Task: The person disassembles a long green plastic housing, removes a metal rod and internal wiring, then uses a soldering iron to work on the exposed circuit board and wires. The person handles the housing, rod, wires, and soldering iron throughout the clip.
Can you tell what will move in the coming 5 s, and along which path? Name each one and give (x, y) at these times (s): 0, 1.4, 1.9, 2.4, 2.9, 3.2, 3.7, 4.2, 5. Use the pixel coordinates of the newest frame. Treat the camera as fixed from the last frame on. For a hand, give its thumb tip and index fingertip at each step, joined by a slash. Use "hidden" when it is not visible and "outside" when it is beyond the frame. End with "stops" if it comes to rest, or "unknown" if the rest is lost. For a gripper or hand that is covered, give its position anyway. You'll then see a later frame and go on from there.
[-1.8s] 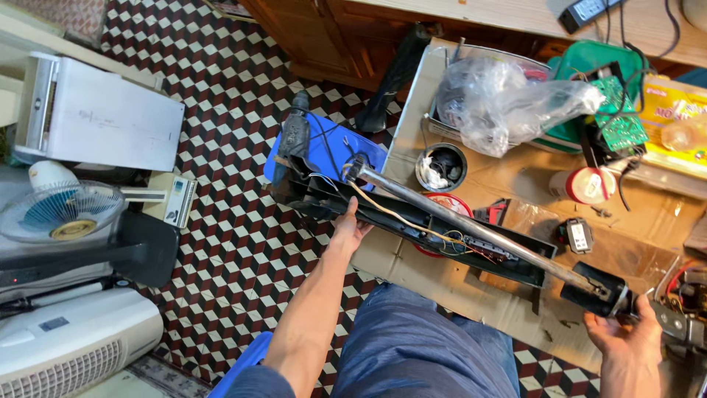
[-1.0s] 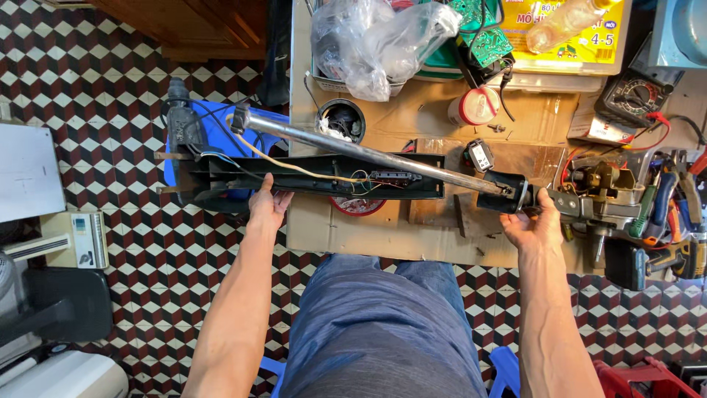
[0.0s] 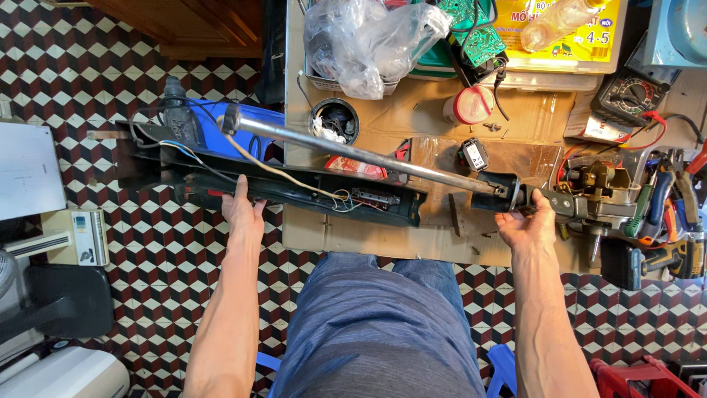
long dark green plastic housing: (271, 185) (313, 197) (304, 197) (322, 189) (324, 180) (329, 184) (323, 186) stops
cream cable with thin colored wires: (320, 192) (320, 192) (320, 192) (320, 192) (320, 192) (320, 192) (360, 205) (361, 205) (343, 203)
left hand: (244, 179)/(234, 173) (276, 199)/(266, 193) (272, 196)/(262, 193) (293, 184)/(280, 178) (296, 179)/(297, 174) (324, 210)/(321, 209) (406, 226)/(405, 217) (411, 219)/(408, 215) (392, 191)/(396, 194)
right hand: (538, 191)/(526, 190) (475, 217)/(467, 206) (452, 215)/(446, 209) (467, 232)/(468, 224) (464, 224)/(464, 213) stops

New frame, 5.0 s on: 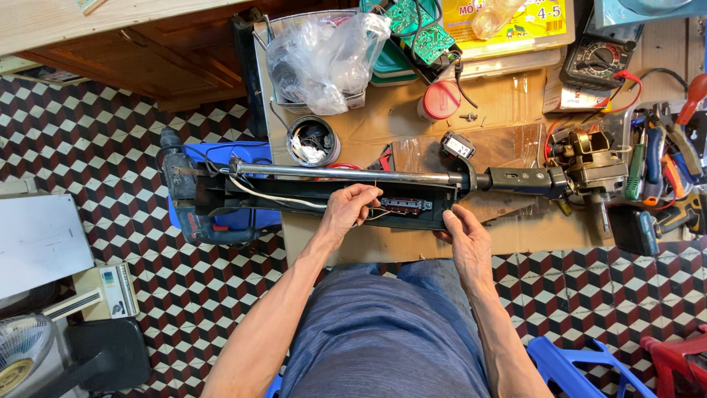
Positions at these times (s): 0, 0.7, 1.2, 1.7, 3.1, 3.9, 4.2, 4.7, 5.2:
cream cable with thin colored wires: (326, 208) (323, 205) (313, 201) (331, 200) (327, 198) (344, 198) (350, 200) (350, 207) (350, 199)
left hand: (374, 191)/(380, 194) (367, 185)/(372, 174) (365, 185)/(369, 183) (388, 194)/(389, 194) (381, 187)/(379, 188) (385, 187)/(379, 188) (390, 188)/(382, 189) (389, 193)/(382, 194) (394, 188)/(389, 185)
right hand: (449, 213)/(450, 205) (448, 213)/(453, 204) (450, 213)/(454, 204) (443, 212)/(445, 203) (534, 203)/(509, 206) outside outside (646, 195)/(660, 192) (629, 189)/(647, 188)

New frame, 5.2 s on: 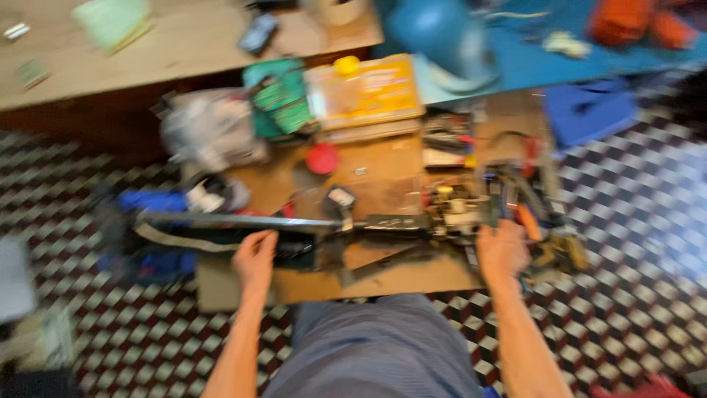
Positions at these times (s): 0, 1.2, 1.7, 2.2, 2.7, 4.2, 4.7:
green-handled utility knife: (494, 210) (422, 206) (363, 234) (370, 242) (364, 243) (416, 200) (369, 255)
cream cable with thin colored wires: (226, 248) (210, 251) (212, 249) (211, 250) (213, 248) (204, 266) (218, 260)
left hand: (271, 235)/(270, 233) (252, 232)/(259, 231) (246, 233)/(253, 225) (247, 230)/(254, 230) (253, 228)/(261, 231) (240, 251)/(246, 248) (254, 253)/(261, 249)
right hand: (485, 229)/(500, 227) (415, 215)/(408, 210) (358, 245)/(350, 237) (352, 250)/(354, 251) (347, 255)/(350, 254) (393, 205)/(396, 214) (353, 254)/(352, 257)

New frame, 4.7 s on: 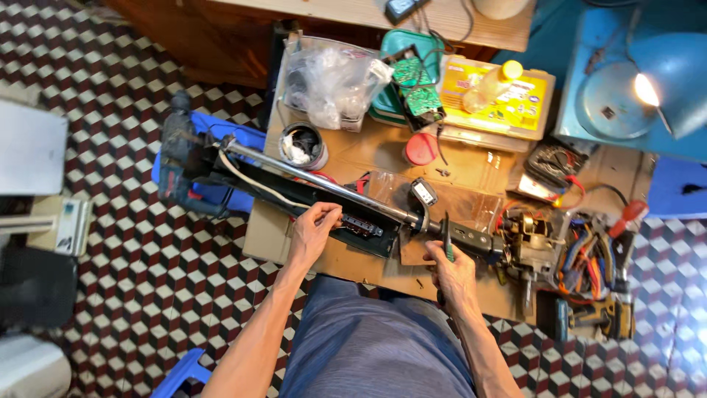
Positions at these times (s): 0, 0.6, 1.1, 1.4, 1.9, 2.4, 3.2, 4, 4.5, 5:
long dark green plastic housing: (293, 200) (293, 200) (284, 216) (291, 211) (289, 215) (282, 219) (275, 211) (272, 208) (275, 214) (291, 231)
metal rod with fan motor: (387, 211) (387, 211) (387, 211) (387, 211) (387, 211) (387, 211) (387, 211) (373, 211) (372, 215) (379, 229)
green-handled utility knife: (446, 249) (435, 271) (405, 260) (405, 259) (414, 263) (435, 262) (415, 269) (459, 282) (465, 268) (485, 276)
cream cable with thin colored wires: (300, 206) (289, 214) (302, 224) stops
left hand: (336, 211)/(339, 208) (324, 219)/(329, 218) (248, 207)/(257, 211) (259, 192)/(267, 193) (238, 196)/(259, 193) (236, 209)/(254, 205) (239, 189)/(249, 188) (248, 191)/(238, 195) (243, 197)/(234, 200) (264, 199)/(255, 197)
right hand: (431, 243)/(427, 246) (417, 258)/(417, 261) (384, 254)/(395, 254) (385, 257)/(393, 264) (398, 263)/(401, 272) (416, 263)/(423, 258) (398, 265)/(399, 263) (474, 252)/(464, 261) (480, 238)/(474, 245) (501, 250)/(495, 255)

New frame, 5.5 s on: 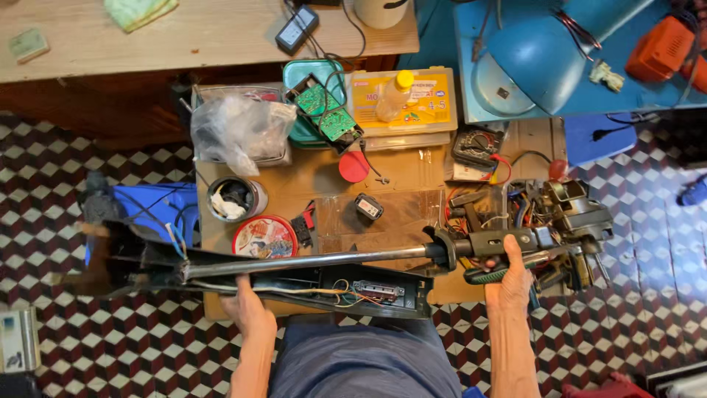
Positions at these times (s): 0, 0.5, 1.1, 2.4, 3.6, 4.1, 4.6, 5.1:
long dark green plastic housing: (265, 285) (292, 274) (296, 263) (326, 256) (310, 266) stops
metal rod with fan motor: (398, 253) (404, 242) (405, 240) (417, 232) (418, 248) stops
green-handled utility knife: (503, 271) (512, 257) (509, 256) (506, 254) (514, 351) (465, 336) (413, 309) (417, 304)
cream cable with thin colored wires: (320, 291) (320, 291) (320, 291) (320, 291) (351, 261) (340, 268) stops
left hand: (239, 269)/(230, 265) (272, 259)/(265, 270) (278, 252)/(270, 266) (281, 249)/(267, 254) (393, 262)/(396, 260) (390, 262)/(386, 259) stops
right hand: (506, 239)/(507, 239) (520, 227)/(524, 228) (518, 226)/(518, 228) (514, 218)/(498, 220) (525, 313)/(510, 300) (469, 302)/(456, 284) (398, 276)/(398, 253) (408, 270)/(394, 259)

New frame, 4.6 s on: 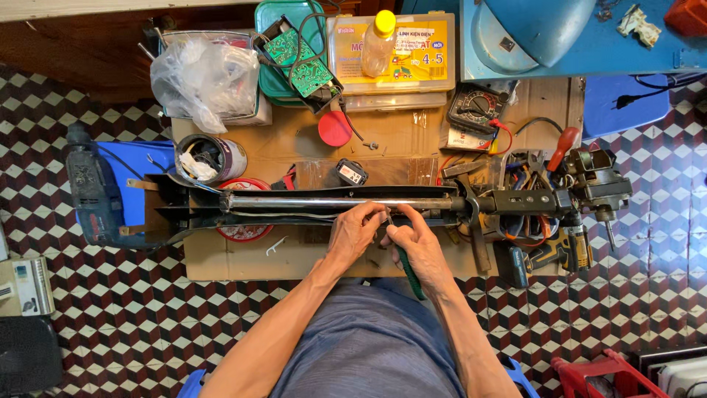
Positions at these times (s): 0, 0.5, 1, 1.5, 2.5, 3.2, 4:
green-handled utility knife: (407, 263) (412, 259) (409, 260) (409, 263) (426, 264) (415, 260) (415, 263)
right hand: (392, 229)/(397, 206) (405, 224)/(393, 212) (403, 229)/(398, 212) (397, 231)/(392, 215) (417, 230)/(409, 215) (403, 228)/(393, 216) (403, 231)/(395, 215)

